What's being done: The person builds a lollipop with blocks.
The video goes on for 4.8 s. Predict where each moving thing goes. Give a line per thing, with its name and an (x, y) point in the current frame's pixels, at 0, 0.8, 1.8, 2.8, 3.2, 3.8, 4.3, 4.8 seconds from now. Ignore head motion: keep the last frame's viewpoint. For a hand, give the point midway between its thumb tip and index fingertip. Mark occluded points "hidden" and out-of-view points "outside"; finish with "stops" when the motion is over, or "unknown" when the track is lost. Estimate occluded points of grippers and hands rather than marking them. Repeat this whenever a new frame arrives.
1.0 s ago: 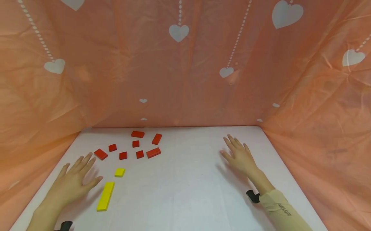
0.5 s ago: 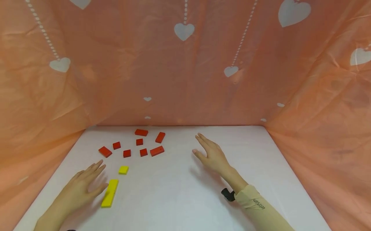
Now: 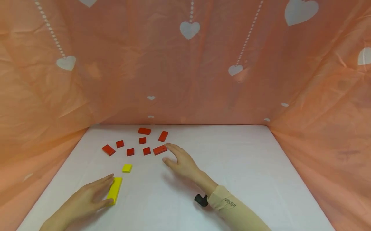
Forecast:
long yellow block: (115, 191) (115, 191) (115, 190) (151, 170) (181, 166) (196, 173) (196, 176) (196, 176)
yellow square block: (127, 168) (127, 168) (127, 169) (160, 150) (184, 145) (196, 157) stops
left hand: (114, 191) (115, 195) (114, 194) (150, 175) (178, 172) (194, 177) (194, 179) (195, 182)
right hand: (162, 152) (129, 168) (125, 170) (158, 151) (182, 146) (194, 157) stops

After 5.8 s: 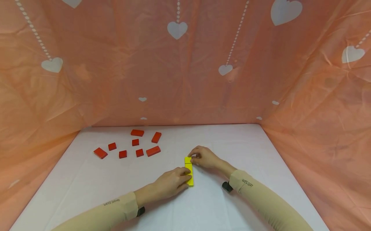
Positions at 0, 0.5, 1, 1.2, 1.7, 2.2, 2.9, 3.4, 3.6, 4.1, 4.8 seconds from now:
red rectangular block: (153, 151) (153, 151) (153, 151) (153, 151) (153, 151) (153, 151) (154, 151) (154, 151) (155, 150) (170, 147) (187, 152)
left hand: (188, 183) (188, 183) (188, 183) (188, 183) (185, 179) (162, 151) (150, 152) (150, 152) (151, 152) (167, 149) (184, 154)
right hand: (187, 159) (187, 160) (187, 160) (187, 160) (188, 158) (189, 163) (188, 172) stops

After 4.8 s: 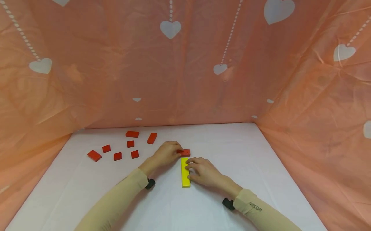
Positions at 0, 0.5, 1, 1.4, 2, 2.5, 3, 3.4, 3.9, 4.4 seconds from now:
red square block: (134, 154) (134, 154) (134, 154) (134, 154) (134, 154) (134, 154) (135, 154) (137, 153) (155, 145) (174, 144)
left hand: (180, 154) (181, 156) (181, 157) (180, 157) (156, 146) (135, 153) (133, 155) (135, 154) (152, 146) (172, 145)
right hand: (185, 174) (184, 173) (185, 173) (184, 173) (184, 165) stops

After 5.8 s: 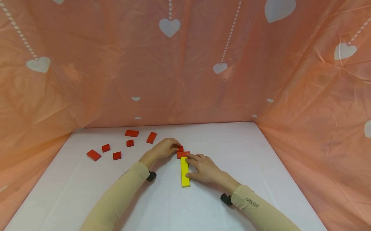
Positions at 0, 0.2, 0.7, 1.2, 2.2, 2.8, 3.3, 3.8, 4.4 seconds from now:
red square block: (130, 143) (130, 143) (130, 143) (130, 143) (130, 143) (132, 142) (144, 136) (165, 136) (185, 144)
left hand: (178, 149) (178, 149) (173, 144) (143, 136) (127, 145) (129, 142) (140, 138) (161, 138) (182, 145)

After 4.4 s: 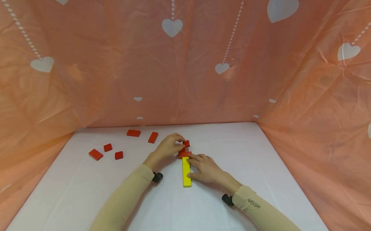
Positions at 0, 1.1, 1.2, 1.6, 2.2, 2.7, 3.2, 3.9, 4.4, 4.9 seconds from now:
red rectangular block: (153, 137) (153, 137) (153, 137) (153, 137) (153, 137) (153, 137) (153, 137) (158, 139) (170, 144) (174, 147)
left hand: (183, 145) (183, 147) (182, 147) (181, 149) (181, 149) (167, 138) (152, 138) (159, 141) (171, 146) (174, 149)

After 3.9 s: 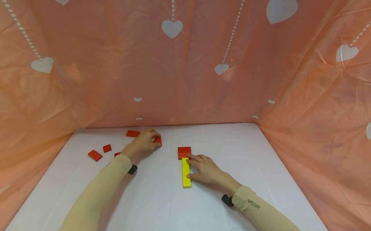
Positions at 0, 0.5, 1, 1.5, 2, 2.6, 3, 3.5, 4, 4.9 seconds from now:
red rectangular block: (158, 140) (170, 144) (173, 147) stops
left hand: (158, 141) (170, 146) (174, 149) (175, 150) (175, 150) (175, 150) (167, 142) (146, 132) (134, 132) (136, 136)

